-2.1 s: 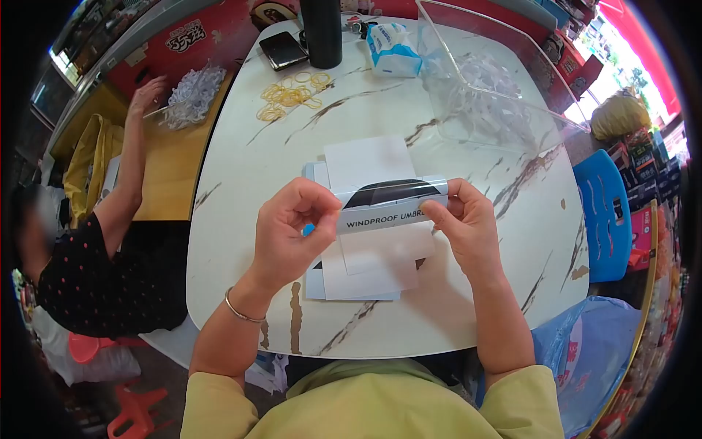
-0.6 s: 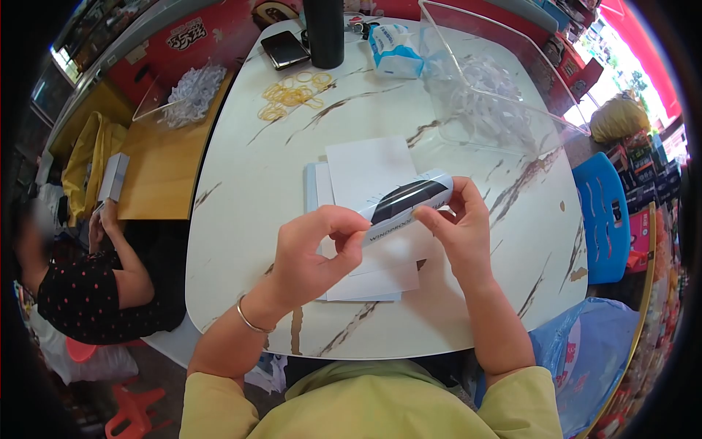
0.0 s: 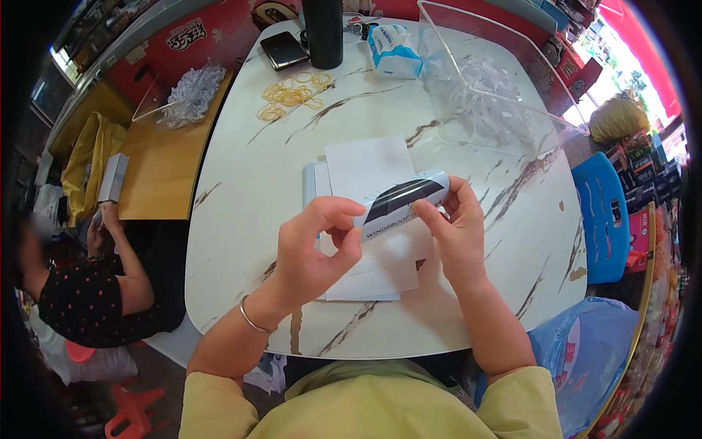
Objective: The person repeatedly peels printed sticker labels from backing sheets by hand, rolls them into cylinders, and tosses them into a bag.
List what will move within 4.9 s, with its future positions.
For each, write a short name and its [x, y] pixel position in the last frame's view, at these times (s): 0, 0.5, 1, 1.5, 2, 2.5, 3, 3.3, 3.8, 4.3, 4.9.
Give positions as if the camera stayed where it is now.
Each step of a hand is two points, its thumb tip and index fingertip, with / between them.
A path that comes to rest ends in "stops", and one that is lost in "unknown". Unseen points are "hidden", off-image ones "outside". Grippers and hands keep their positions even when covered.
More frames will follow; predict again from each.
printed umbrella label sheet: [401, 204] [398, 205] [391, 202] [452, 198] hidden hidden hidden hidden hidden hidden hidden
printed umbrella label sheet: [372, 190] [372, 190] [372, 190] [372, 190] [372, 190] [402, 179] [391, 157] [400, 166] [395, 169] [390, 173] [317, 134]
left hand: [353, 236]/[354, 211] [356, 230]/[341, 193] [345, 214]/[335, 181] [337, 209]/[325, 176] [356, 229]/[357, 205] [354, 213]/[332, 172] [354, 219]/[369, 212] [359, 225]/[374, 223] [359, 227]/[383, 215] [358, 226]/[378, 212] [297, 182]/[318, 167]
right hand: [415, 204]/[431, 186] [408, 213]/[430, 190] [439, 199]/[442, 198] [503, 203]/[507, 203] [469, 196]/[474, 189] [442, 201]/[444, 199] [440, 198]/[448, 182] [375, 267]/[371, 248] [358, 272]/[350, 255] [365, 269]/[353, 257] [536, 68]/[534, 47]

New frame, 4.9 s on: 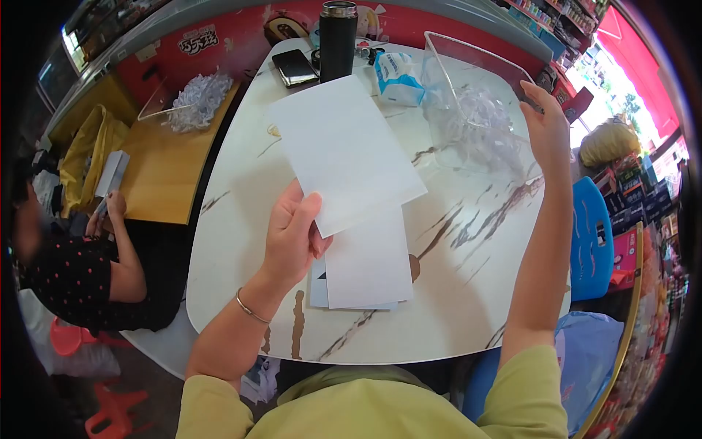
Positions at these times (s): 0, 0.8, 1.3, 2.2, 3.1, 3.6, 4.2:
printed umbrella label sheet: [346, 154] [376, 251] [382, 264] [380, 241] [405, 217] stops
left hand: [317, 194]/[335, 183] [312, 197]/[348, 209] [369, 269]/[383, 221] [368, 245]/[374, 219] [337, 204]/[347, 193] [346, 221]/[354, 196] [352, 228]/[354, 200]
right hand: [526, 103]/[527, 84] [409, 279]/[415, 260] [405, 282]/[414, 263] [402, 244]/[406, 230] [431, 220]/[432, 209] stops

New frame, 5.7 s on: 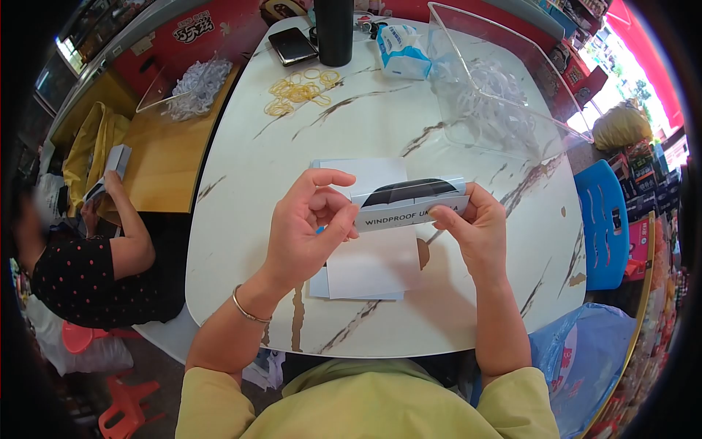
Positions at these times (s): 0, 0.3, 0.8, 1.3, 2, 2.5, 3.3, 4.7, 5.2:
left hand: [350, 211]/[347, 182] [348, 208]/[345, 181] [345, 204]/[340, 182] [345, 204]/[340, 182] [346, 205]/[341, 184] [347, 210]/[341, 194] [356, 218]/[350, 203] [352, 201]/[327, 159] [358, 204]/[326, 153]
right hand: [433, 208]/[440, 196] [442, 200]/[439, 193] [439, 204]/[438, 194] [438, 204]/[437, 195] [438, 204]/[437, 199] [442, 195]/[440, 195] [437, 200]/[444, 190] [453, 196]/[464, 166] [459, 195]/[470, 165]

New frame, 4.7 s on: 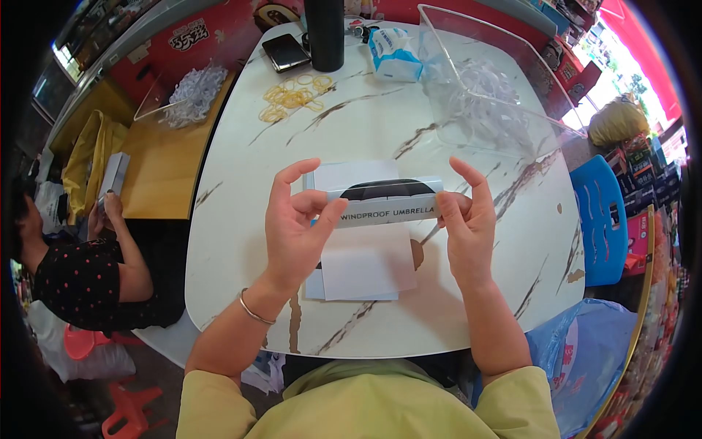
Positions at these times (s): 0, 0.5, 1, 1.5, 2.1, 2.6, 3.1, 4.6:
printed umbrella label sheet: [366, 236] [366, 236] [366, 236] [366, 236] [366, 236] [381, 222] [413, 170] [329, 125]
left hand: [343, 203]/[318, 163] [348, 206]/[317, 157] [332, 203]/[311, 156] [342, 200]/[327, 152] [348, 215]/[351, 188] [352, 227]/[342, 173] [359, 236]/[365, 247] [299, 173]/[313, 181]
right hand: [443, 196]/[454, 166] [448, 195]/[459, 165] [434, 205]/[447, 168] [443, 219]/[449, 187] [490, 191]/[486, 168] [417, 220]/[426, 179] [457, 187]/[463, 165] [550, 105]/[538, 92]

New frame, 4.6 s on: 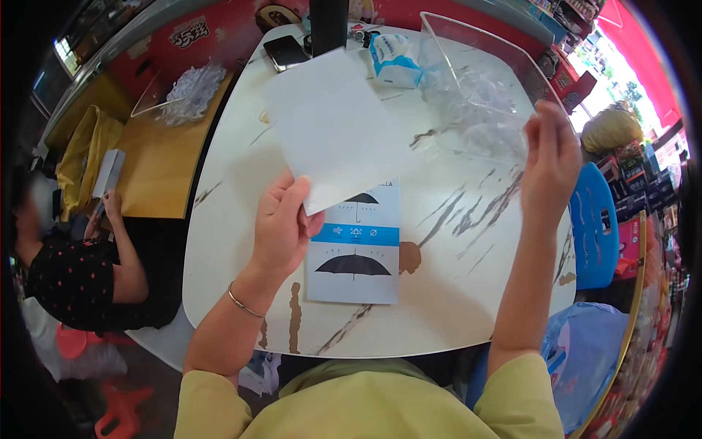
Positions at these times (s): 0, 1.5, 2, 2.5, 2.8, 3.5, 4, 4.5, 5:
printed umbrella label sheet: [335, 130] [374, 211] [388, 205] [397, 199] [398, 199] [399, 200] [397, 201] [397, 202] [393, 198]
left hand: [306, 175]/[320, 183] [352, 230]/[354, 184] [349, 212]/[355, 184] [332, 191]/[345, 187] [336, 199]/[349, 195] [346, 213]/[349, 206] [344, 212]/[347, 207] [344, 215]/[346, 208] [335, 207]/[338, 198]
right hand: [547, 117]/[536, 105] [404, 229]/[422, 198] [418, 210]/[423, 193] [427, 205]/[431, 186] [424, 203]/[430, 184] [419, 207]/[430, 185] [418, 209]/[428, 186] [417, 210]/[428, 185] [431, 197]/[428, 189]

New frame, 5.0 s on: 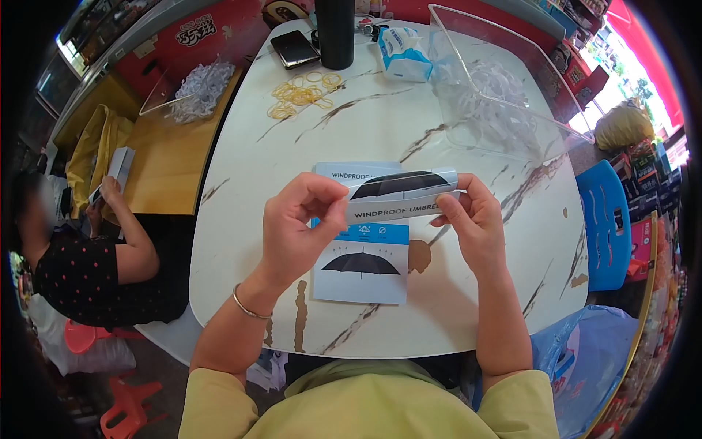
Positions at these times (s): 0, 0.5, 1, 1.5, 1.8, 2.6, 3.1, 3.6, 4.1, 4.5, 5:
printed umbrella label sheet: [401, 195] [402, 197] [401, 198] [402, 198] [401, 198] [400, 200] [408, 202] [396, 190] [387, 197] [459, 201] hidden
left hand: [341, 205]/[343, 196] [337, 199]/[338, 193] [339, 202]/[341, 192] [339, 202]/[341, 193] [339, 204]/[341, 195] [350, 217]/[351, 206] [369, 231]/[371, 218] [353, 204]/[343, 172] [359, 209]/[345, 165] [331, 185]/[328, 140] [354, 226]/[360, 187]
right hand: [442, 195]/[438, 186] [439, 199]/[438, 194] [439, 201]/[437, 195] [437, 201]/[438, 196] [438, 201]/[438, 199] [433, 198]/[440, 177] [415, 209]/[469, 159] [440, 198]/[469, 157] [426, 207]/[458, 163] [513, 196]/[514, 175] [443, 245]/[450, 190]

